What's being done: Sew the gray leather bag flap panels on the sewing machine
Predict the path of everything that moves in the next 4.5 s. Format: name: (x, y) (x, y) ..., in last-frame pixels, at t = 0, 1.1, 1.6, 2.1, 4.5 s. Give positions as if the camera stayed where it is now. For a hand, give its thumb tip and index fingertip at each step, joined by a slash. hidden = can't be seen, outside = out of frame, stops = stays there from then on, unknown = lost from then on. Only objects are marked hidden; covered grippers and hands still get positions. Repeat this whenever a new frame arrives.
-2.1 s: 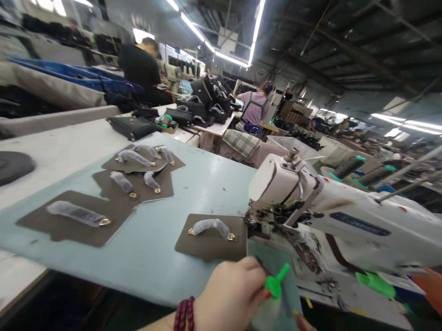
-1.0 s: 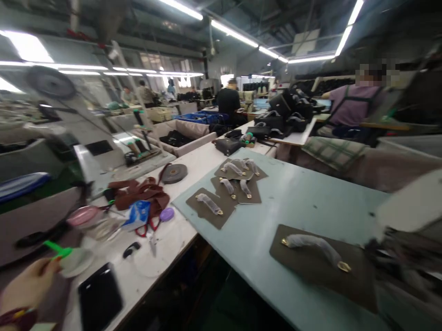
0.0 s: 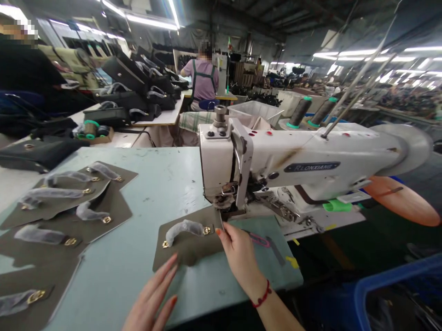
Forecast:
gray leather flap panel with wrapped handle: (189, 239) (165, 235) (164, 233) (172, 229) (178, 220)
right hand: (220, 228)/(216, 232) (220, 222)/(216, 240) (220, 217)/(214, 232) (224, 226)/(210, 236) (216, 209)/(213, 231)

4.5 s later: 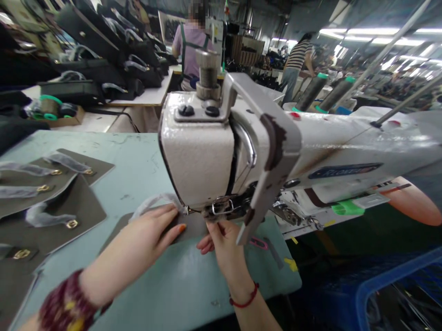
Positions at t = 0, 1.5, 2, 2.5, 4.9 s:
gray leather flap panel with wrapped handle: (159, 230) (161, 231) (162, 234) (160, 230) (196, 283)
right hand: (207, 215)/(203, 239) (209, 224)/(204, 241) (210, 223)/(206, 238) (208, 219)/(204, 236) (205, 227)/(207, 243)

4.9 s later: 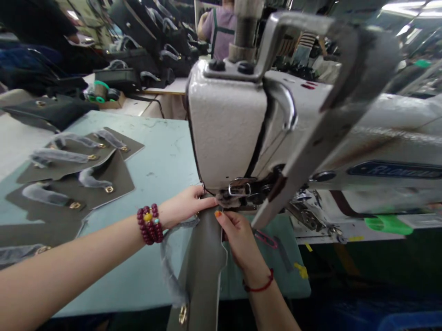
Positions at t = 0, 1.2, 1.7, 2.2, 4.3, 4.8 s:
gray leather flap panel with wrapped handle: (203, 262) (206, 270) (207, 257) (207, 238) (196, 207) (197, 204)
left hand: (226, 203)/(225, 204) (215, 236)/(211, 233) (213, 218)/(218, 209) (217, 197)/(223, 194) unknown
right hand: (217, 212)/(217, 229) (222, 252)/(218, 272) (223, 234)/(224, 258) (222, 220)/(220, 241) (218, 205)/(209, 218) (213, 206)/(204, 218)

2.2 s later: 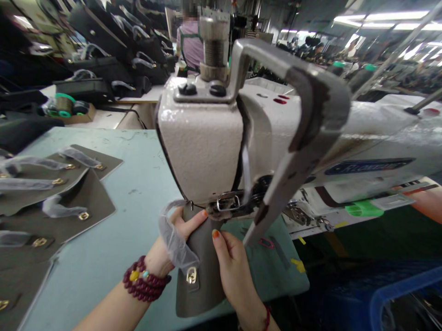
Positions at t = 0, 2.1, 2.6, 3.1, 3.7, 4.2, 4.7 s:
gray leather flap panel with wrapped handle: (202, 253) (188, 221) (188, 218) (194, 231) (196, 232) (197, 227) (197, 226)
right hand: (216, 231)/(217, 252) (210, 215)/(202, 230) (205, 217)/(197, 230) (207, 225)/(205, 243) (210, 229)/(212, 245) (210, 222)/(209, 237) (211, 221)/(209, 236)

